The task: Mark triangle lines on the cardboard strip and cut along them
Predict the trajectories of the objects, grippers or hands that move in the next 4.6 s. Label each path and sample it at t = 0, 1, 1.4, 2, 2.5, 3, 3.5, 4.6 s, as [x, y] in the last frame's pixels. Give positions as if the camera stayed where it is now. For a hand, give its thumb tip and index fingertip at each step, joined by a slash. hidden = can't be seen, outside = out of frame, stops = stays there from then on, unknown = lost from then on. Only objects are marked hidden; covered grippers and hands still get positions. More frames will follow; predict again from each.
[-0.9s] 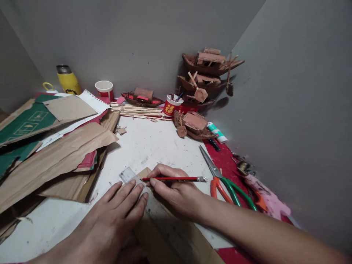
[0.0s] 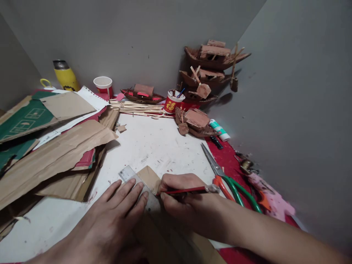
red pencil: [186, 191] [230, 204] [209, 210] [193, 215] [192, 209] [192, 211] [185, 198] [186, 200]
metal ruler: [151, 202] [150, 217] [149, 214] [148, 214] [147, 207] [146, 203] stops
left hand: [139, 241]/[150, 195] [143, 246]/[146, 212] [133, 232]/[138, 196] [126, 216]/[131, 195] [125, 210]/[128, 199] [130, 229]/[135, 203] [123, 233]/[138, 207] [130, 238]/[139, 206]
right hand: [167, 200]/[169, 205] [180, 189]/[167, 191] unknown

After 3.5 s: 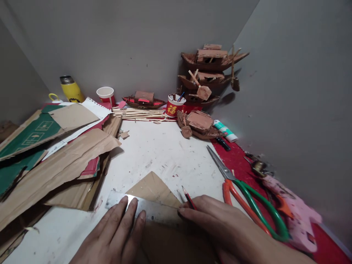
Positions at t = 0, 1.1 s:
left hand: [130, 244]/[144, 216] [137, 250]/[145, 214]

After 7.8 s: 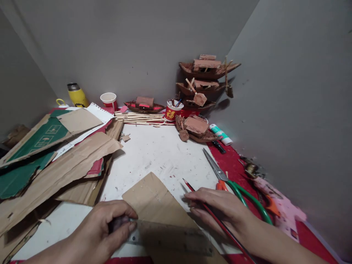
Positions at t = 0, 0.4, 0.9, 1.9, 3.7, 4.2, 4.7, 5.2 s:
red pencil: [217, 219] [216, 219] [216, 220] [217, 221] [231, 210] [242, 202] [252, 203] [255, 211]
metal ruler: [168, 237] [167, 237] [168, 237] [158, 221] [177, 232] [183, 227] [178, 225] [180, 250]
left hand: [134, 221]/[135, 229] [134, 222]/[135, 229] [133, 222]/[135, 231] [131, 204]/[135, 207] unknown
right hand: [196, 208]/[185, 202] [194, 209]/[183, 201] [193, 209]/[183, 201] [194, 208]/[183, 201] [194, 191]/[188, 188] [200, 183]/[195, 181] [206, 179]/[201, 173] [209, 192]/[199, 177]

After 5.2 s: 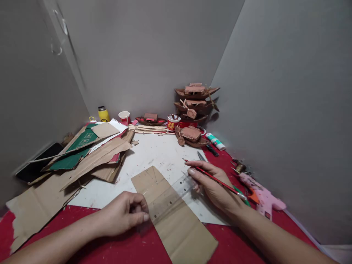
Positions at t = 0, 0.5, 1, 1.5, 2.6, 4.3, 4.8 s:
red pencil: [216, 180] [203, 185] [199, 187] [196, 194] [196, 192] [193, 191] [193, 190]
metal ruler: [167, 201] [150, 210] [147, 210] [145, 203] [143, 191] [146, 190] [146, 189]
left hand: [155, 218]/[147, 220] [160, 236]/[147, 241] [139, 201]/[136, 206] [145, 196]/[146, 168] [141, 196]/[144, 169] [146, 197]/[149, 168] [148, 195]/[150, 169]
right hand: [187, 169]/[185, 163] [184, 178]/[176, 169] [180, 180]/[174, 176] [177, 182]/[171, 179] stops

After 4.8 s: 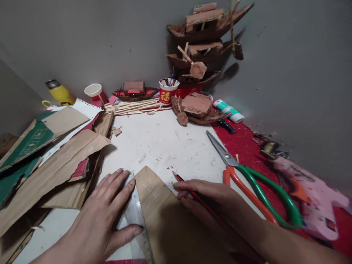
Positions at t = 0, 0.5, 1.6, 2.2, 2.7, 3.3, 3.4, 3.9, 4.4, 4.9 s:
left hand: [139, 224]/[137, 181] [136, 226]/[137, 186] [132, 226]/[137, 190] [132, 226]/[137, 190] [129, 227]/[136, 190] stops

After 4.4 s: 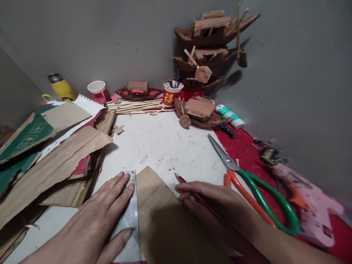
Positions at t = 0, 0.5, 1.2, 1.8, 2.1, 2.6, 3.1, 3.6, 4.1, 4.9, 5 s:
red pencil: [215, 214] [215, 214] [215, 213] [216, 214] [216, 215] [216, 215] [215, 214] [214, 214] [215, 215] [206, 223] [208, 222]
metal ruler: [130, 219] [129, 218] [128, 218] [125, 219] [124, 219] [129, 218] [131, 217] [131, 222] [131, 229] [159, 234] [159, 233]
left hand: [127, 230]/[138, 187] [130, 230]/[139, 188] [126, 229]/[135, 189] [128, 240]/[129, 188] [127, 238]/[128, 188] [136, 227]/[137, 185] [129, 226]/[134, 186] [133, 245]/[133, 191] [135, 251]/[136, 194] [139, 258]/[130, 210] [138, 257]/[128, 205]
right hand: [188, 197]/[175, 194] [188, 197]/[176, 194] [187, 197]/[176, 195] [187, 197]/[175, 194] [189, 196]/[176, 194] [186, 196]/[175, 193] [186, 197]/[175, 193] [187, 197]/[175, 194] [184, 199]/[174, 191] [180, 212]/[171, 197] [181, 214]/[171, 195]

